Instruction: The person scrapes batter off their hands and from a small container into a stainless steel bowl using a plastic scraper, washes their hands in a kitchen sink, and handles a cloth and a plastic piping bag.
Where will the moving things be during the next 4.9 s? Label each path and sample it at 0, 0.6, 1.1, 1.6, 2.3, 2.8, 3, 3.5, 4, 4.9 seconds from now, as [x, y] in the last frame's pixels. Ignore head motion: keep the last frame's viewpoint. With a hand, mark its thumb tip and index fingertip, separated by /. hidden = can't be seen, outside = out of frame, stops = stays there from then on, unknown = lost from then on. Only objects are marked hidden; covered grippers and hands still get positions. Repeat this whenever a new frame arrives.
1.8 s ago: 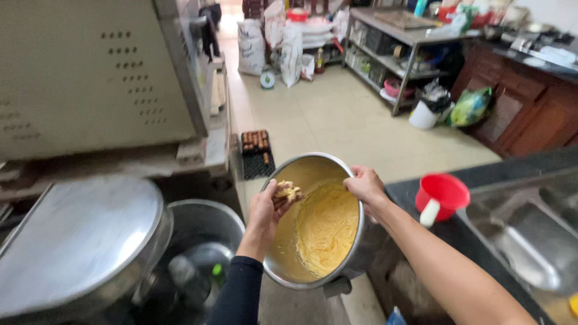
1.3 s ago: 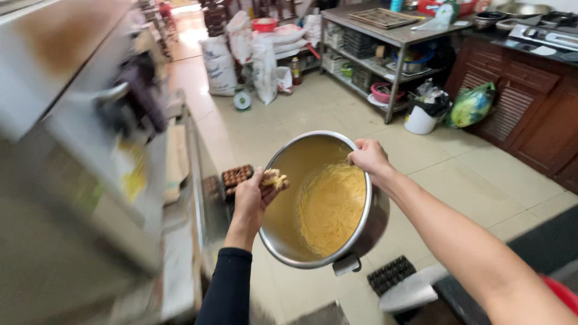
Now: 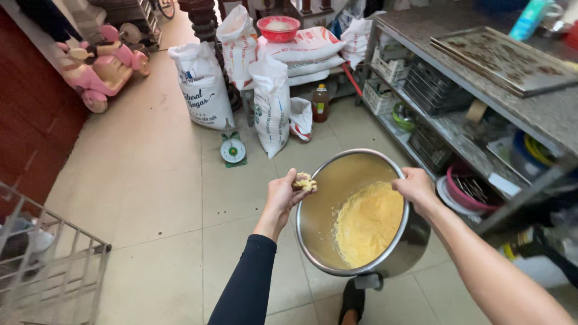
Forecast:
stainless steel mixing bowl: [358, 213] [332, 167] [294, 160] [282, 155] [290, 157] stops
left hand: [292, 169]/[306, 178] [279, 109]/[290, 114] [262, 102]/[271, 109] [260, 107]/[267, 113] [303, 76]/[312, 82] [409, 43]/[417, 54] [454, 40]/[462, 51] outside outside outside
right hand: [394, 186]/[393, 182] [350, 129]/[348, 129] [307, 129]/[307, 130] [300, 126]/[299, 126] [345, 86]/[343, 91] [513, 94]/[508, 95] [577, 116]/[569, 117] outside outside outside

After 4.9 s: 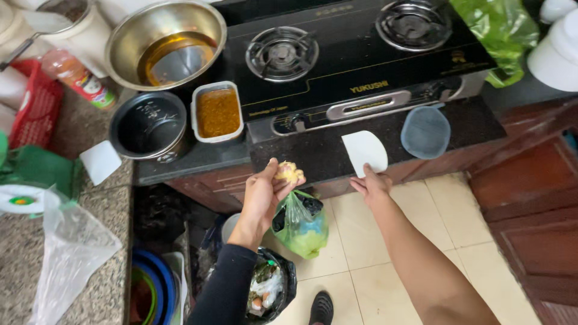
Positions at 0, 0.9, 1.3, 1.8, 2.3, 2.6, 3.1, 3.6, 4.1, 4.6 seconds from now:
white plastic dough scraper: [364, 152] outside outside outside outside outside outside outside outside outside
left hand: [272, 159]/[291, 169] outside unknown
right hand: [365, 165]/[364, 171] outside outside outside outside outside outside outside outside outside

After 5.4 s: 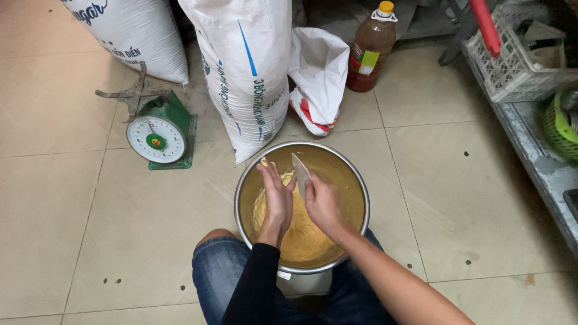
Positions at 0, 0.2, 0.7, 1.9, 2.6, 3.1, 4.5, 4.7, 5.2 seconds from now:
white plastic dough scraper: [301, 174] [315, 163] [298, 184] [327, 180] [307, 173] [309, 159] [304, 158] [298, 170] [300, 168]
left hand: [258, 170]/[264, 160] [266, 166]/[279, 153] [314, 212]/[314, 201] [264, 158]/[283, 164] [221, 176]/[256, 165] [238, 177]/[277, 165] [292, 204]/[315, 193] [281, 200]/[303, 188] [280, 200]/[293, 195]
right hand: [308, 181]/[306, 178] [322, 165]/[322, 159] [321, 188]/[298, 172] [328, 168]/[323, 168] [320, 186]/[311, 166] [321, 174]/[313, 150] [323, 170]/[308, 151] [322, 180]/[304, 161] [320, 179]/[305, 162]

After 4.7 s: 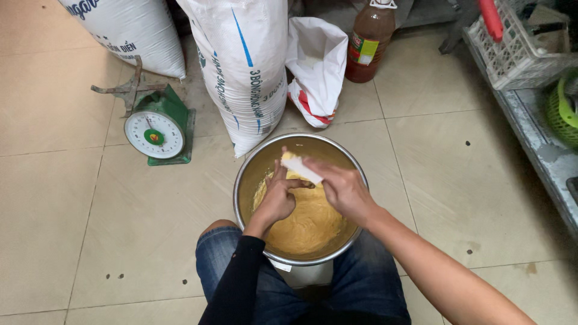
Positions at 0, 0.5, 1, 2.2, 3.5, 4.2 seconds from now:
white plastic dough scraper: [301, 169] [303, 167] [309, 155] [316, 146] [310, 159] [304, 158]
left hand: [285, 198]/[307, 186] [285, 199]/[297, 193] [298, 202]/[301, 201] [281, 195]/[293, 169] [287, 207]/[285, 161] [293, 204]/[286, 158]
right hand: [326, 179]/[307, 160] [324, 178]/[308, 161] [323, 160]/[315, 151] [328, 150]/[323, 144] [322, 170]/[317, 154] [320, 174]/[309, 154]

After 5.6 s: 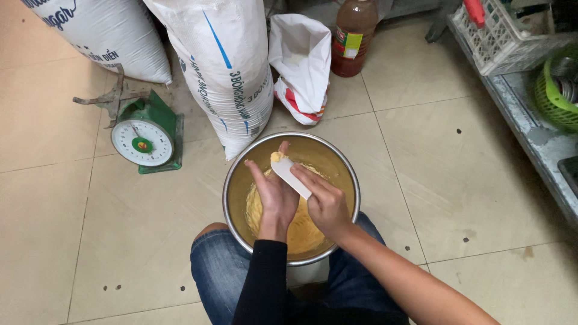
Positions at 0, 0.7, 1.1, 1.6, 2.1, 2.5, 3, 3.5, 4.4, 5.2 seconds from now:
white plastic dough scraper: [291, 177] [298, 173] [286, 182] [290, 165] [295, 154] [309, 166] [317, 176] [314, 170] [310, 164] [291, 184]
left hand: [245, 158]/[290, 139] [295, 200]/[295, 164] [287, 191]/[287, 183] [285, 198]/[290, 184] [285, 197]/[296, 179] [280, 200]/[297, 176] [285, 153]/[299, 157] [287, 161]/[298, 163] [293, 175]/[304, 176] [261, 168]/[262, 164]
right hand: [314, 189]/[295, 167] [321, 185]/[303, 164] [307, 193]/[291, 176] [304, 170]/[299, 168] [302, 152]/[304, 149] [309, 160]/[315, 156] [313, 162]/[307, 165] [312, 157]/[306, 159] [314, 153]/[312, 157] [297, 187]/[294, 180]

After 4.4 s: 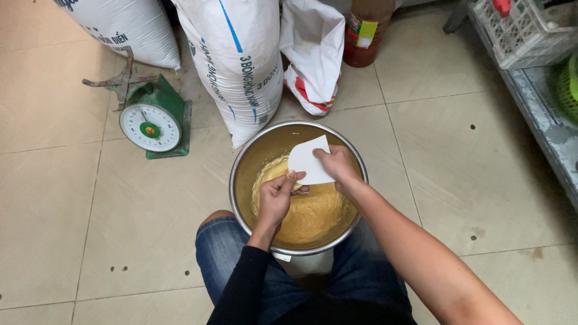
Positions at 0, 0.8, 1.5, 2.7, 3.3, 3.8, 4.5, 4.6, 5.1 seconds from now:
white plastic dough scraper: [310, 162] [291, 183] [299, 176] [312, 164] [314, 149] [284, 170] [303, 163] [307, 156] [323, 163]
left hand: [293, 173]/[304, 174] [260, 167]/[261, 162] [211, 168]/[232, 153] [264, 154]/[260, 132] [265, 155]/[259, 133] [222, 159]/[243, 140] [225, 167]/[265, 149] [226, 163]/[267, 150] [249, 150]/[243, 123]
right hand: [314, 150]/[312, 154] [297, 186]/[294, 178] [305, 181]/[309, 181] [322, 171]/[322, 171] [321, 149]/[319, 148] [303, 187]/[292, 164] [321, 182]/[308, 158] [326, 176]/[314, 150] [332, 171]/[328, 169]

